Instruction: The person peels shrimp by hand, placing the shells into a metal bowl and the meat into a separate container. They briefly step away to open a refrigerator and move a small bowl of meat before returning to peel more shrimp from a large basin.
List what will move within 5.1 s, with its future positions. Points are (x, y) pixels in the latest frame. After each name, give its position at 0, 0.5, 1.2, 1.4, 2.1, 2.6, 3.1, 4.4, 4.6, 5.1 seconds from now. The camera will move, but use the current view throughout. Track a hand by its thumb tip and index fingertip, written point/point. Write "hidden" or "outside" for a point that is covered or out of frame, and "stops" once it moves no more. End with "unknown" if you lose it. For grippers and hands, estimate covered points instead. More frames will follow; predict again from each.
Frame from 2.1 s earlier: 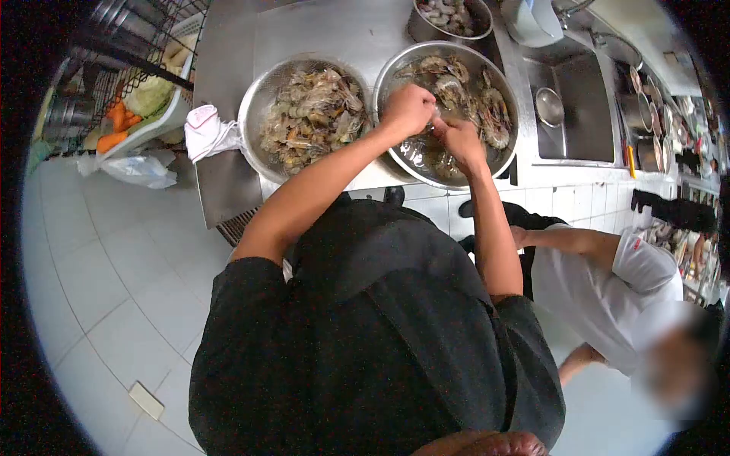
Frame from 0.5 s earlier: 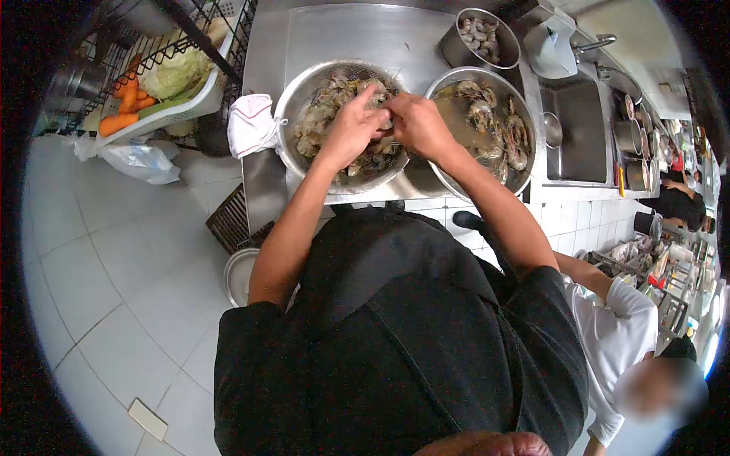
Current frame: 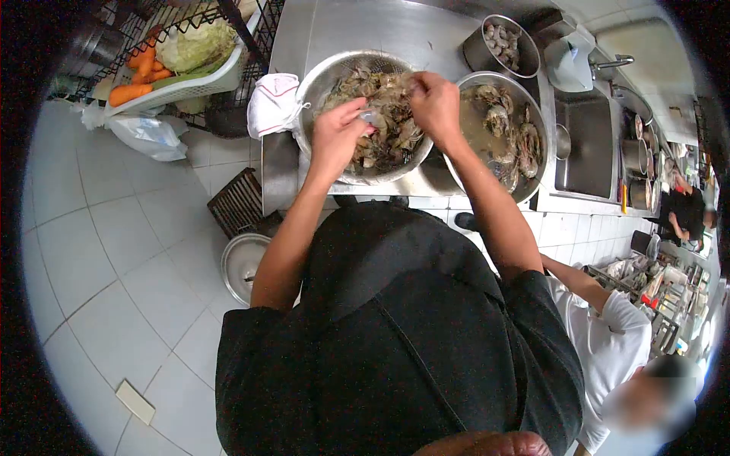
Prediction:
raw shrimp: (368, 117) (363, 118) (378, 126) (367, 132) (375, 143) (361, 135) (349, 127) hidden hidden hidden
left hand: (366, 122)/(361, 98) (365, 119)/(353, 99) (380, 131)/(377, 97) (372, 131)/(365, 100) (375, 126)/(379, 118) (353, 139)/(353, 132) (344, 131)/(342, 119) (373, 138)/(373, 133) (368, 140)/(370, 135) (363, 141)/(364, 136)
right hand: (415, 88)/(411, 78) (369, 133)/(369, 111) (388, 136)/(385, 126) (384, 113)/(384, 102) (383, 131)/(368, 116) (407, 109)/(403, 101) (377, 114)/(369, 86) (481, 146)/(484, 137) (470, 160)/(473, 149) (550, 164)/(563, 164)

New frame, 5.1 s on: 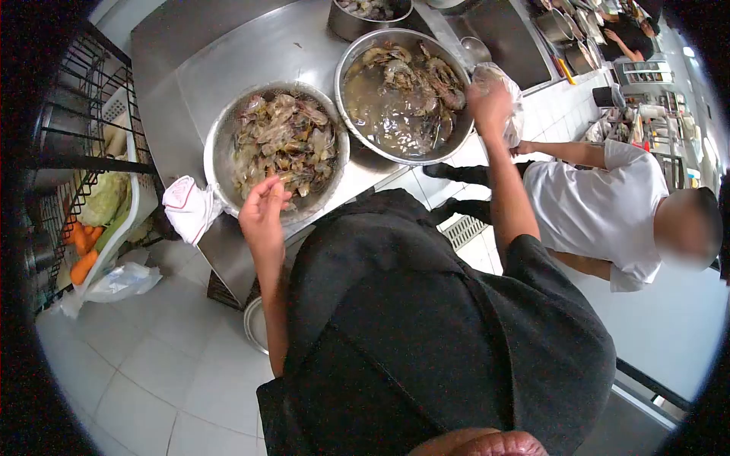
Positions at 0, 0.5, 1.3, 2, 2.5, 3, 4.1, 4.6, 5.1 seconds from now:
clear plastic bag of meat: (502, 103) (503, 102) (497, 95) (474, 57) (516, 80) (497, 100) (481, 96) stops
left hand: (277, 186)/(277, 179) (302, 169)/(302, 161) (486, 150)/(481, 98) (450, 125)/(428, 71) (332, 146)/(323, 119) (308, 167)/(299, 145) (291, 186)/(279, 166) (305, 185)/(309, 177) (306, 180)/(305, 172)
right hand: (470, 86)/(483, 78) (522, 103)/(520, 100) (536, 113)/(544, 115) (529, 42)/(535, 50) (548, 74)/(542, 76) (511, 99)/(516, 103) (420, 115)/(423, 92) (406, 73)/(409, 65) (394, 67)/(404, 63)

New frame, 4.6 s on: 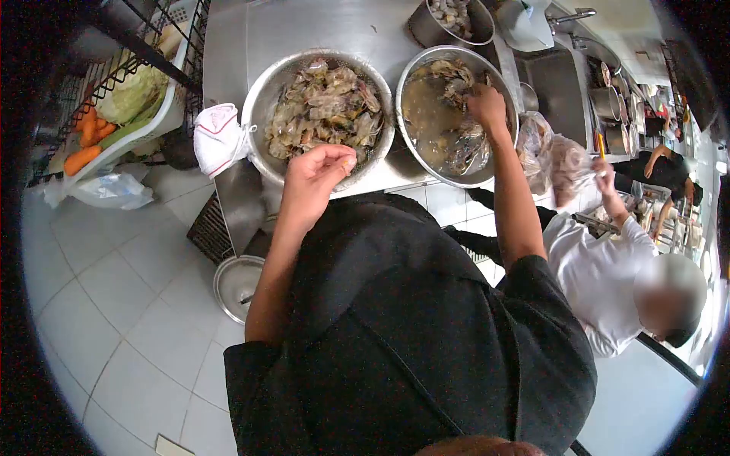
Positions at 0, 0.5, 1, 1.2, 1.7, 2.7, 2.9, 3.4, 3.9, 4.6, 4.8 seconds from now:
raw shrimp: hidden hidden (431, 92) (378, 96) (310, 121) (314, 132) (307, 133) (299, 123) (296, 123) (322, 94) (325, 91)
left hand: (349, 162)/(354, 156) (353, 158)/(353, 150) (426, 90)/(423, 75) (369, 97)/(368, 87) (299, 122)/(303, 113) (302, 119)/(314, 120) (294, 124)/(305, 121) (298, 137)/(294, 116) (288, 130)/(283, 116) (316, 133)/(310, 130) (306, 122)/(272, 115)
right hand: (468, 96)/(473, 89) (459, 86)/(469, 86) (431, 100)/(429, 95) (374, 105)/(377, 100) (318, 124)/(310, 116) (317, 135)/(312, 128) (309, 135)/(305, 129) (308, 122)/(299, 109) (318, 104)/(297, 81) (338, 94)/(322, 77) (342, 92)/(324, 77)

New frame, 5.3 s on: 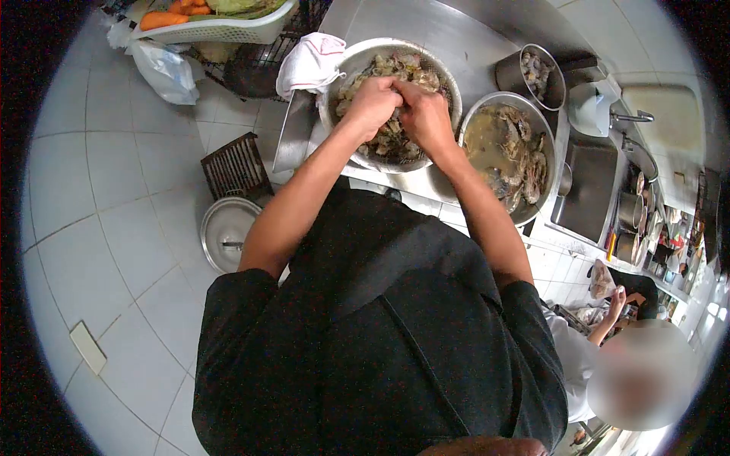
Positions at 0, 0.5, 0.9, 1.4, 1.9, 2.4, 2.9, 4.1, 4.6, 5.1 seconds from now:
raw shrimp: (400, 96) (395, 93) (399, 102) (388, 104) (362, 98) (383, 97) (390, 105) hidden hidden hidden
left hand: (401, 102)/(412, 87) (395, 104)/(391, 74) (401, 115)/(399, 84) (386, 103)/(391, 92) (360, 97)/(361, 86) (382, 95)/(386, 82) (391, 107)/(384, 86) (419, 146)/(423, 133) (487, 189)/(489, 167) (523, 178)/(516, 173)
right hand: (404, 108)/(396, 81) (401, 109)/(397, 84) (427, 85)/(425, 71) (403, 89)/(398, 80) (427, 102)/(427, 95) (396, 109)/(388, 86) (400, 112)/(398, 94) (522, 114)/(520, 109) (510, 171)/(514, 164) (529, 201)/(530, 200)

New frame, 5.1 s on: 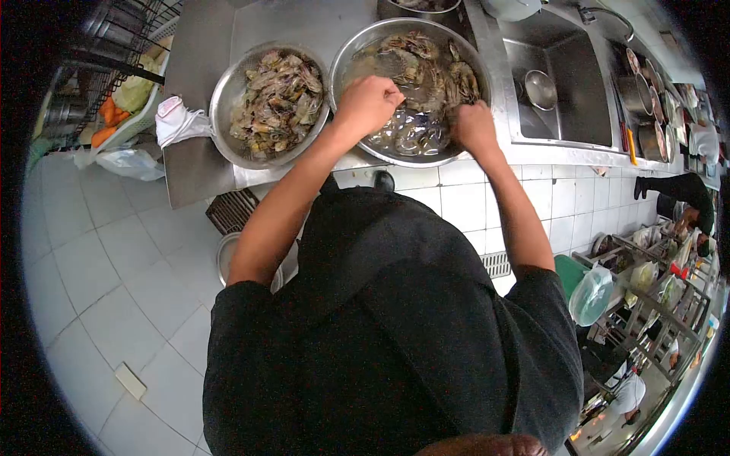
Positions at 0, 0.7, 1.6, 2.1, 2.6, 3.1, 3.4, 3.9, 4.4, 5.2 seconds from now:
raw shrimp: hidden (407, 130) (286, 92) (233, 131) (283, 90) (406, 110) (390, 92) (320, 96) (250, 114) (242, 113)
left hand: (401, 96)/(396, 95) (363, 114)/(361, 108) (279, 101)/(277, 91) (227, 131)/(236, 127) (277, 96)/(276, 89) (400, 103)/(399, 97) (385, 91)/(387, 89) (308, 82)/(321, 85) (246, 121)/(254, 109) (231, 102)/(237, 100)
right hand: (461, 120)/(462, 119) (423, 124)/(414, 111) (296, 98)/(296, 89) (247, 102)/(237, 98) (327, 76)/(335, 71) (414, 114)/(413, 124) (394, 92)/(394, 98) (321, 103)/(319, 92) (257, 103)/(253, 98) (248, 119)/(239, 101)

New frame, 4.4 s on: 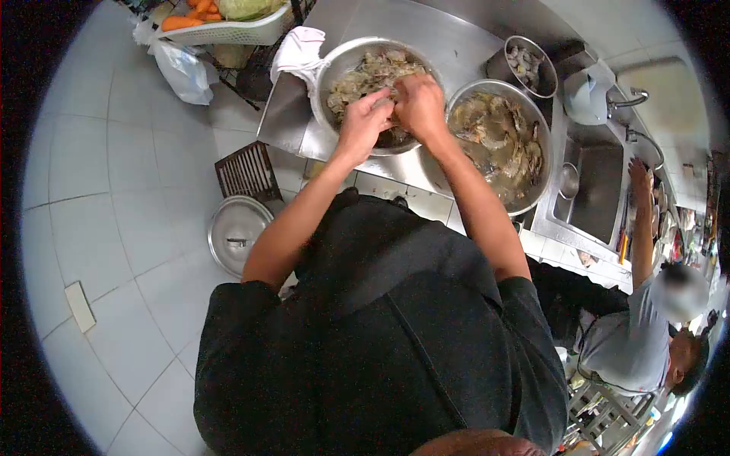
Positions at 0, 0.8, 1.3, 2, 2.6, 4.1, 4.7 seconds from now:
raw shrimp: (390, 98) (374, 91) (395, 73) (396, 90) (384, 86) (415, 75) (404, 81)
left hand: (391, 102)/(393, 95) (371, 74)/(372, 76) (362, 90)/(357, 86) (396, 77)/(399, 81) (384, 93)/(389, 77) (362, 70)/(358, 71) (402, 72)/(399, 62)
right hand: (401, 93)/(399, 86) (382, 100)/(379, 78) (401, 80)/(403, 66) (402, 91)/(394, 77) (390, 91)/(387, 73) (428, 79)/(427, 65) (405, 85)/(404, 72)

